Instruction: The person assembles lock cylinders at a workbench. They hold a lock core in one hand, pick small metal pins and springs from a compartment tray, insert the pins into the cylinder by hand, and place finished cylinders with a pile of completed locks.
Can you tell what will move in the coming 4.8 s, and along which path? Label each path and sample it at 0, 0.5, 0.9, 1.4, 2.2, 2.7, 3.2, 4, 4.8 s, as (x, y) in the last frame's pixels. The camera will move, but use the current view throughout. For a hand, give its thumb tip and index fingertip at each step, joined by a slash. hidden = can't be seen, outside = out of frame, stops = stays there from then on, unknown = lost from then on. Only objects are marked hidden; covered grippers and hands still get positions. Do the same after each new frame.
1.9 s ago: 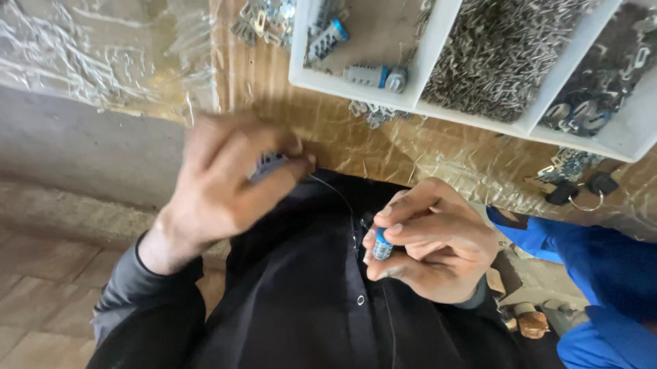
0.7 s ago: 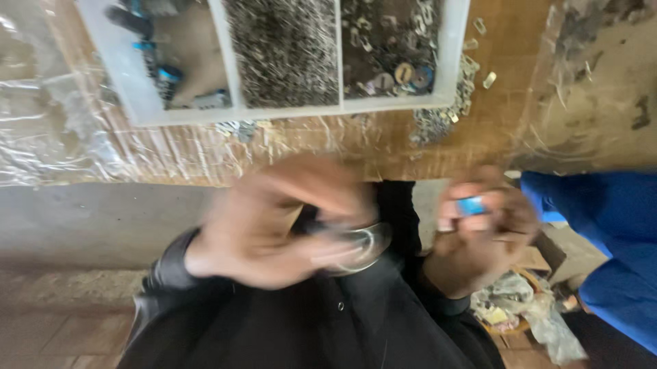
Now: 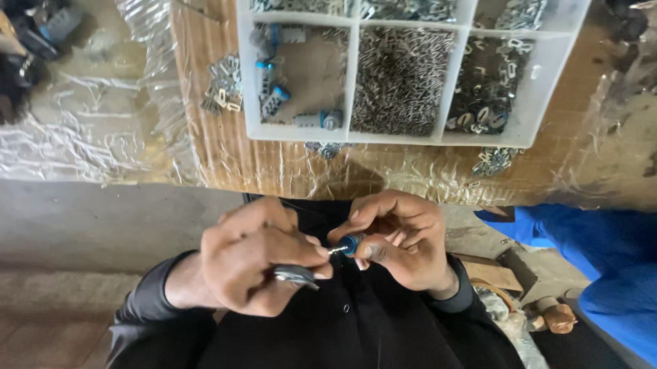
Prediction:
blue-capped lock core: (332, 120) (332, 120) (322, 125) (466, 50) (459, 81) (452, 92) (455, 90) (466, 79) (451, 96)
left hand: (303, 270)/(302, 256) (139, 103)/outside (307, 144)/(308, 115) (455, 61)/(478, 22) (410, 98)/(402, 81) (416, 106)/(435, 92) (409, 99)/(420, 82) (417, 93)/(425, 70) (429, 105)/(433, 81)
right hand: (362, 248)/(357, 226) (358, 251)/(377, 170) (416, 137)/(423, 109) (452, 90)/(457, 27) (442, 100)/(469, 47) (440, 112)/(468, 67) (451, 114)/(476, 68) (454, 110)/(486, 55) (446, 115)/(473, 84)

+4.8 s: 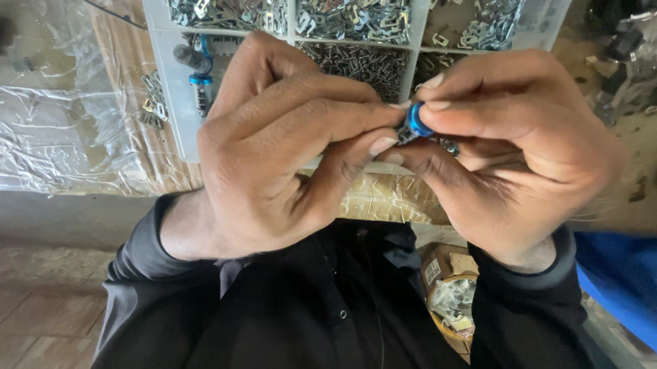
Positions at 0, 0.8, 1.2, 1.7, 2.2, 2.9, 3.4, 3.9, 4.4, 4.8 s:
blue-capped lock core: (415, 123) (433, 94) (423, 114) (420, 119) (446, 89) (417, 128) (404, 134) (423, 116) (431, 104) (422, 115)
left hand: (384, 135)/(384, 112) (384, 97)/(369, 80) (377, 134)/(368, 122) (396, 123)/(380, 106) (370, 105)/(354, 86) (378, 138)/(366, 115) (393, 113)/(390, 107) (379, 133)/(364, 115) (357, 112)/(368, 88) (379, 134)/(366, 107)
right hand: (411, 141)/(439, 110) (409, 119)/(454, 67) (411, 137)/(442, 93) (414, 143)/(446, 96) (419, 117)/(469, 56) (408, 148)/(440, 115) (403, 151)/(423, 112) (406, 152)/(443, 98) (410, 135)/(455, 78) (414, 143)/(447, 97)

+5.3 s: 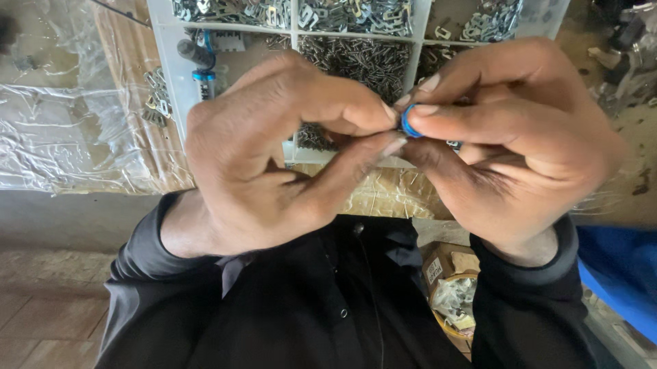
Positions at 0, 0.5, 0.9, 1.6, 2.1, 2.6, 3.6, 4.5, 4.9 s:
blue-capped lock core: (411, 121) (411, 120) (440, 96) (442, 90) (431, 114) (357, 176) (421, 239) (474, 243) (618, 275)
bunch of black-headed keys: hidden hidden hidden hidden hidden hidden hidden (305, 272) (541, 210)
left hand: (381, 139)/(368, 113) (398, 115)/(383, 91) (375, 120)/(389, 103) (376, 113)/(370, 98) (373, 122)/(360, 97) (342, 160)/(333, 132) unknown
right hand: (410, 134)/(427, 109) (410, 139)/(433, 97) (426, 119)/(466, 68) (426, 117)/(480, 61) (422, 141)/(460, 93) (356, 175)/(374, 169) (403, 250)/(432, 236) (451, 258)/(491, 248) (568, 280)/(635, 278)

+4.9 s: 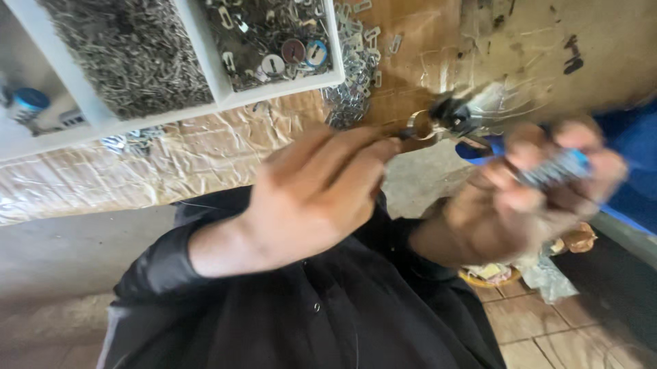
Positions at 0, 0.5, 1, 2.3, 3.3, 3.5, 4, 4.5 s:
blue-capped lock core: (554, 169) (460, 194) (221, 265) (228, 231) (243, 269) (242, 228) (258, 224) (208, 238)
bunch of black-headed keys: (443, 119) (397, 117) stops
left hand: (363, 170)/(374, 148) (228, 196)/(227, 187) (111, 197)/(64, 169) (152, 209)/(116, 175) (225, 274)/(214, 248) (205, 217)/(178, 197) (231, 234)/(206, 226) (182, 213)/(137, 175)
right hand: (506, 192)/(573, 166) (427, 223)/(485, 178) (229, 281)/(218, 260) (236, 253)/(228, 222) (252, 275)/(236, 246) (249, 252)/(238, 214) (263, 252)/(258, 209) (209, 264)/(196, 223)

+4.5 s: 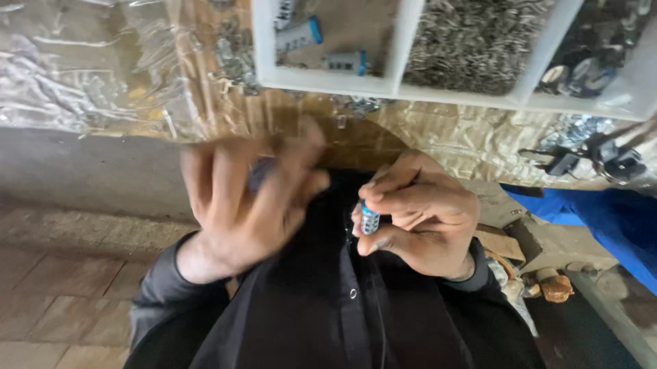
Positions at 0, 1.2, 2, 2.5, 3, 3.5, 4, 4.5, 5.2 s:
blue-capped lock core: (370, 216) (453, 247) (471, 228) (437, 209) (403, 208) (351, 252) (408, 224) (464, 211) (454, 228)
left hand: (336, 182)/(318, 133) (441, 242)/(466, 208) (409, 179)/(423, 180) (384, 198)/(399, 195) (389, 231)/(388, 217) (334, 256)/(339, 239) (338, 180)/(335, 172) (324, 194)/(330, 180) (319, 131)/(321, 99)
right hand: (359, 241)/(367, 200) (449, 276)/(461, 237) (456, 249)/(485, 214) (425, 235)/(448, 195) (398, 238)/(410, 199) (352, 269)/(350, 237) (403, 249)/(420, 205) (454, 241)/(477, 196) (444, 252)/(471, 208)

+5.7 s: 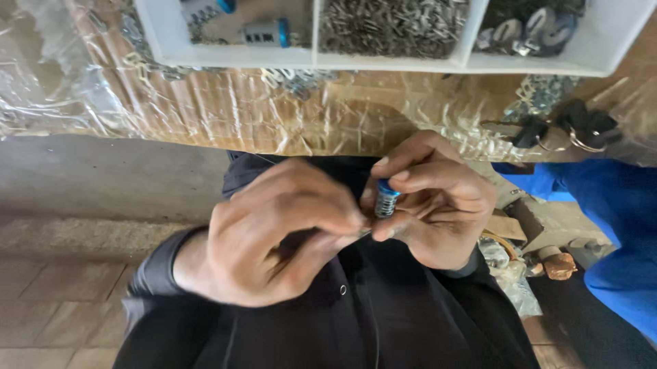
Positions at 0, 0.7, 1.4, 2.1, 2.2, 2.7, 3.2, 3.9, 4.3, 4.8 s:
blue-capped lock core: (386, 199) (355, 208) (387, 203) (541, 197) (453, 201) (345, 207) (373, 217) (553, 230) outside outside
bunch of black-headed keys: (567, 128) (567, 128) (567, 128) (497, 236) (295, 188) (278, 259) (346, 253) (500, 223) outside hidden
left hand: (335, 235)/(331, 226) (322, 213)/(316, 172) (368, 227)/(369, 215) (446, 208)/(456, 159) (340, 216)/(329, 163) (286, 259)/(283, 224) (308, 261)/(313, 225) (296, 144)/(303, 105) (188, 79)/(213, 28) (216, 84)/(226, 28)
right hand: (381, 230)/(399, 180) (356, 243)/(363, 195) (375, 237)/(389, 191) (535, 214)/(547, 184) (473, 222)/(473, 189) (360, 201)/(354, 177) (387, 211)/(390, 194) (516, 220)/(547, 203) outside outside

